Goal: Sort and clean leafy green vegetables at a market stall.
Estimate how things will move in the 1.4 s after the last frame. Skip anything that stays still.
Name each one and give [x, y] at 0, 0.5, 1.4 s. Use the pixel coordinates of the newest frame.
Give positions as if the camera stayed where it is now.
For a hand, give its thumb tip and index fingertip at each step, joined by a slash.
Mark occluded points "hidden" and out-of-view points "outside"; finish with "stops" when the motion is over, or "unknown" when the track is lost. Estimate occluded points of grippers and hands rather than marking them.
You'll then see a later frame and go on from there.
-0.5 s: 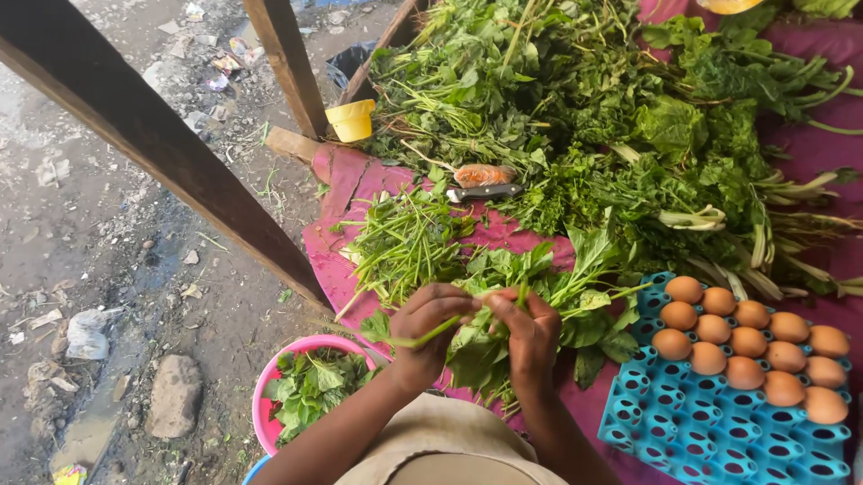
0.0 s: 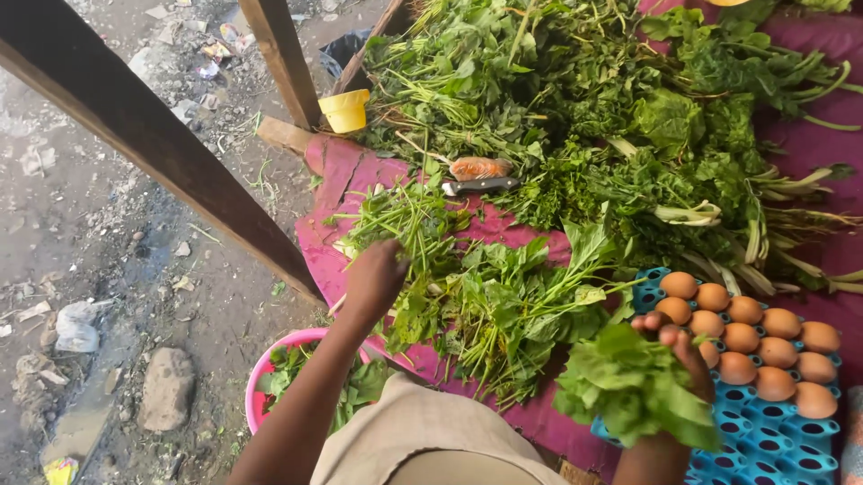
bunch of plucked green leaves: [628, 387] [623, 403] [491, 367]
left hand: [410, 260]/[403, 253] [537, 324]/[528, 310] [505, 297]/[501, 292]
right hand: [666, 342]/[652, 340] [700, 363]/[676, 369] [494, 316]/[489, 308]

